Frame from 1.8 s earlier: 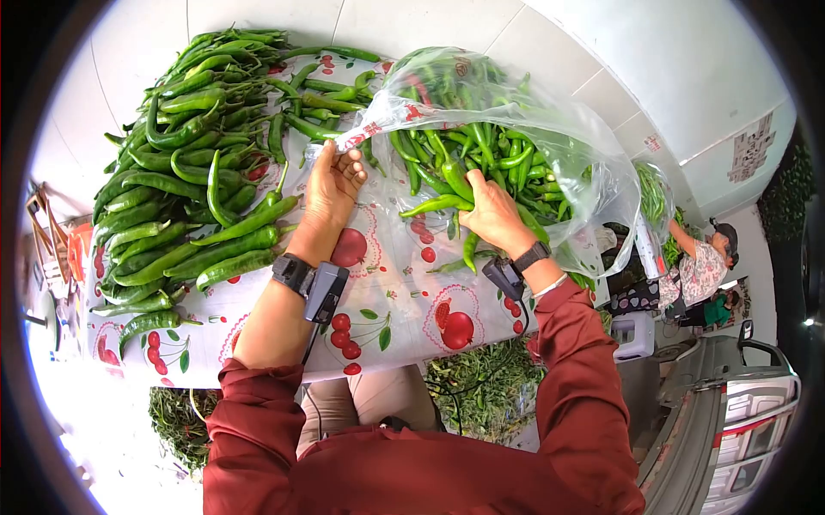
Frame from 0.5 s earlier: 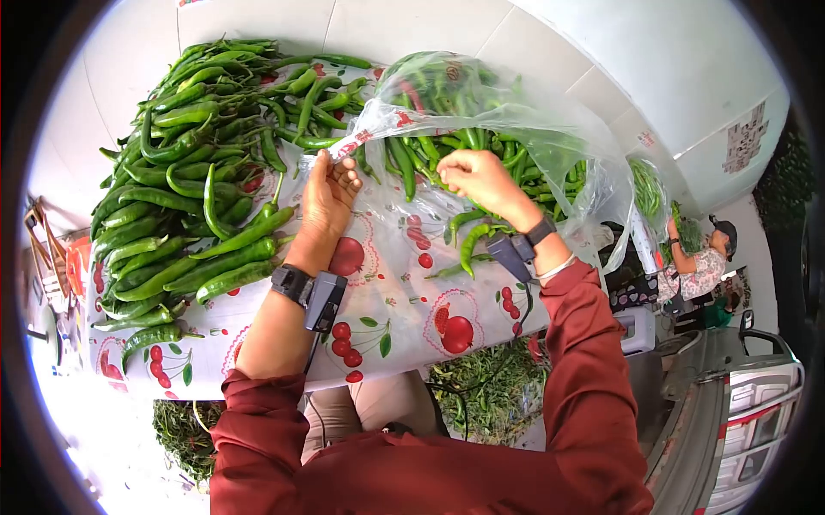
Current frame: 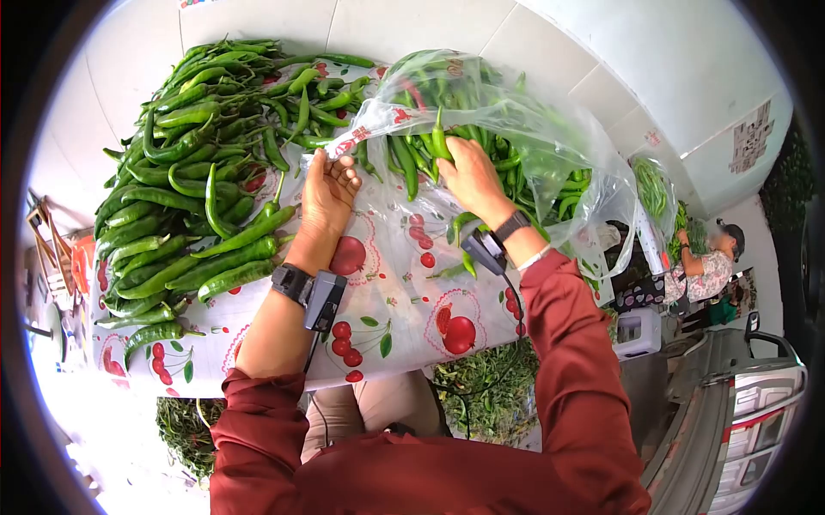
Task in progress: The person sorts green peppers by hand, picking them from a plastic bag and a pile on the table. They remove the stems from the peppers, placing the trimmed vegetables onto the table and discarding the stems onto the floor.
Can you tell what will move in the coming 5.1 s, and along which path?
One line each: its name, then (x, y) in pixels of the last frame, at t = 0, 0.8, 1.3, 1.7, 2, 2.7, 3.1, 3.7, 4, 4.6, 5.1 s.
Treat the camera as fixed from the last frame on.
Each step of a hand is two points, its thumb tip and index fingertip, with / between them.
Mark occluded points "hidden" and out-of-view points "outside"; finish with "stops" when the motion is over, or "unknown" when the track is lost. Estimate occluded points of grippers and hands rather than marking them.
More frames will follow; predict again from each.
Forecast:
clear plastic bag of peppers: (492, 148) (492, 147) (489, 147) (484, 148) (477, 142) (479, 140) (492, 149) (507, 152) (510, 152) (507, 152) (503, 150)
bunch of long green peppers: (441, 144) (413, 153) (435, 179) (456, 200) (429, 176) (378, 141) (278, 112) stops
long curved green pepper: hidden hidden (383, 208) (383, 208) (383, 208) (383, 208) (383, 208) (486, 161) (467, 162) stops
right hand: (436, 166)/(448, 153) (403, 167)/(414, 114) (446, 216)/(432, 165) (472, 240)/(453, 192) (458, 224)/(424, 165) (385, 178)/(359, 126) (393, 176)/(394, 175) (489, 200)/(495, 187) (492, 180)/(518, 142) (494, 191)/(502, 157) (567, 204)/(562, 177)

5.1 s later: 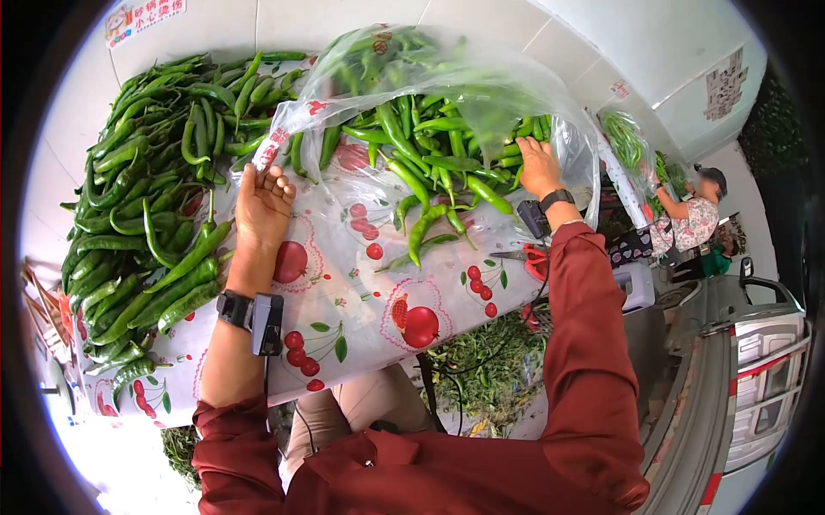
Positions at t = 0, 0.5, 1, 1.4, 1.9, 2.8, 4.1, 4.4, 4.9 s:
clear plastic bag of peppers: (441, 118) (439, 120) (429, 120) (431, 126) (439, 128) hidden (428, 123) (408, 119) (411, 108)
handful of green peppers: hidden (531, 150) (546, 152) (441, 227) (419, 240) (485, 174) (473, 205) (497, 229) (390, 131)
right hand: (529, 166)/(519, 138) (530, 176)/(520, 161) (539, 169)/(543, 145) (446, 232)/(436, 215) (430, 237)/(413, 226) (479, 193)/(482, 166) (471, 237)/(466, 222) (482, 260)/(471, 235) (377, 165)/(373, 138)

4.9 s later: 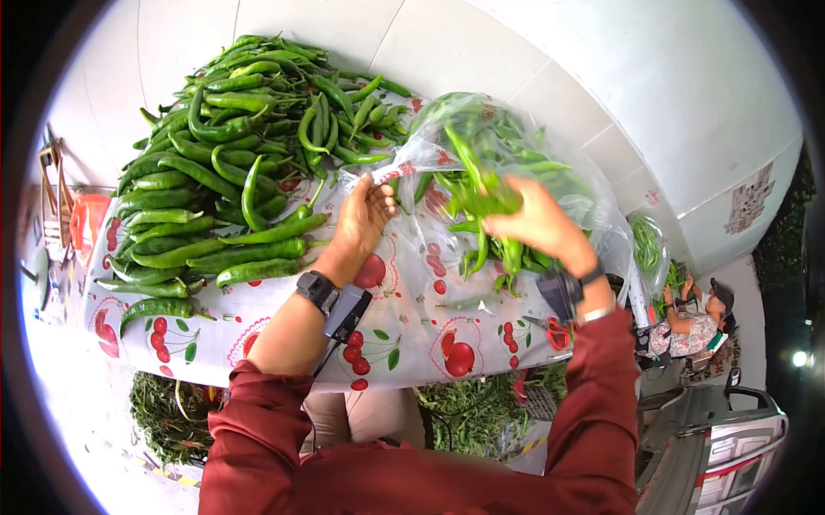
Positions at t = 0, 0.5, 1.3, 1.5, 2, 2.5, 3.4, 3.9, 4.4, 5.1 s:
clear plastic bag of peppers: (509, 183) (510, 193) (521, 202) (521, 200) (524, 202) (523, 198) stops
handful of green peppers: (480, 193) (367, 128) stops
bunch of long green peppers: hidden hidden hidden hidden hidden hidden (552, 238) (554, 244) (551, 242) (561, 274)
right hand: (490, 220)/(489, 199) (490, 172)/(487, 161) (496, 249)/(518, 222) (505, 259)/(515, 230) (506, 279)/(515, 250) (559, 246)/(571, 248) (542, 242)/(556, 235) (548, 247)/(569, 245) (542, 247)/(567, 235) (570, 270)/(573, 250)

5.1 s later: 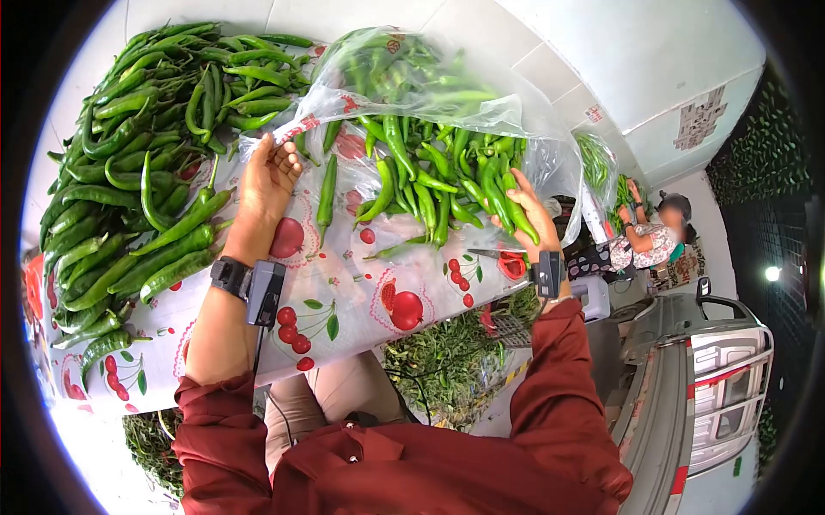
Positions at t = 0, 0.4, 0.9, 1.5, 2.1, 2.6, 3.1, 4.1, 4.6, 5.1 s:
clear plastic bag of peppers: (436, 124) (427, 123) (419, 118) (422, 114) (441, 128) (445, 132) (443, 131) stops
bunch of long green peppers: (503, 200) (453, 202) (375, 145) (274, 52) stops
handful of curved green peppers: hidden hidden hidden hidden (430, 189) (433, 196) (433, 190) (462, 187) (438, 182) (433, 182)
right hand: (511, 193)/(511, 172) (463, 225)/(466, 169) (377, 179)/(373, 105) (380, 92)/(385, 65) (460, 190)/(460, 183) (428, 219)/(456, 175) (433, 214)/(453, 169) (474, 209)/(476, 162) (440, 209)/(447, 165) (438, 214)/(441, 159)

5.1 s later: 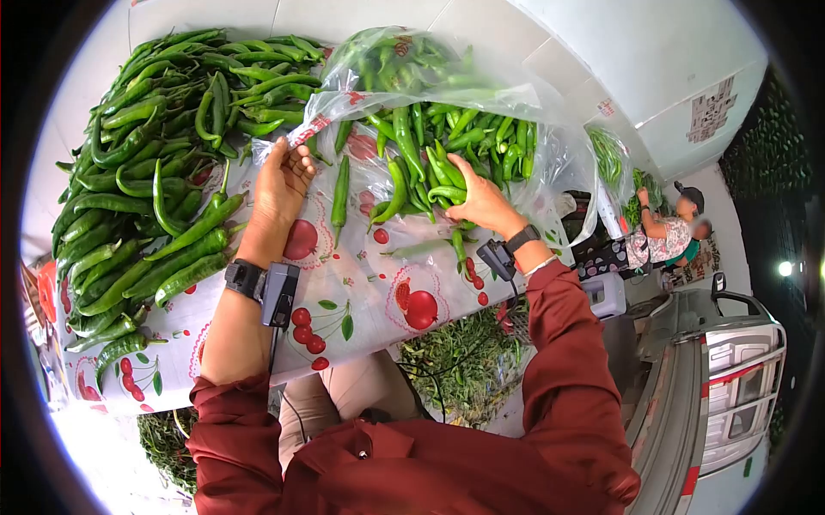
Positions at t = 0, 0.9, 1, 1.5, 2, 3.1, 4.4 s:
handful of curved green peppers: (446, 180) (470, 191) (473, 188) (317, 14) (216, 85) stops
small bunch of green peppers: hidden hidden hidden hidden (401, 184) (408, 160) (260, 59)
right hand: (452, 212)/(453, 157) (474, 222)/(481, 162) (477, 220)/(486, 157) (330, 50)/outside (431, 144)/(430, 136) (403, 186)/(405, 148) (352, 25)/outside

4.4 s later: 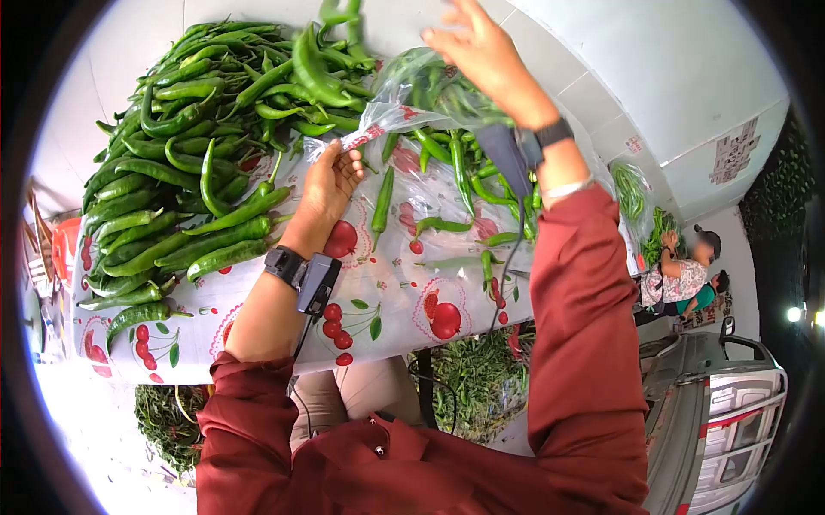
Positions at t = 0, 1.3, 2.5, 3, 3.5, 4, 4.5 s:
clear plastic bag of peppers: (487, 148) (495, 161) (500, 161) (494, 153) (489, 145) (483, 144) (490, 149)
small bunch of green peppers: (325, 62) (277, 91) stops
handful of short green peppers: hidden (518, 234) (506, 232) (500, 228) (541, 234) (489, 105) (311, 84)
right hand: (423, 47)/(438, 12) (508, 241)/(514, 229) (514, 243)/(518, 225) (508, 239)/(513, 220) (548, 244)/(556, 224) (507, 120)/(516, 95) (449, 146)/(453, 152)

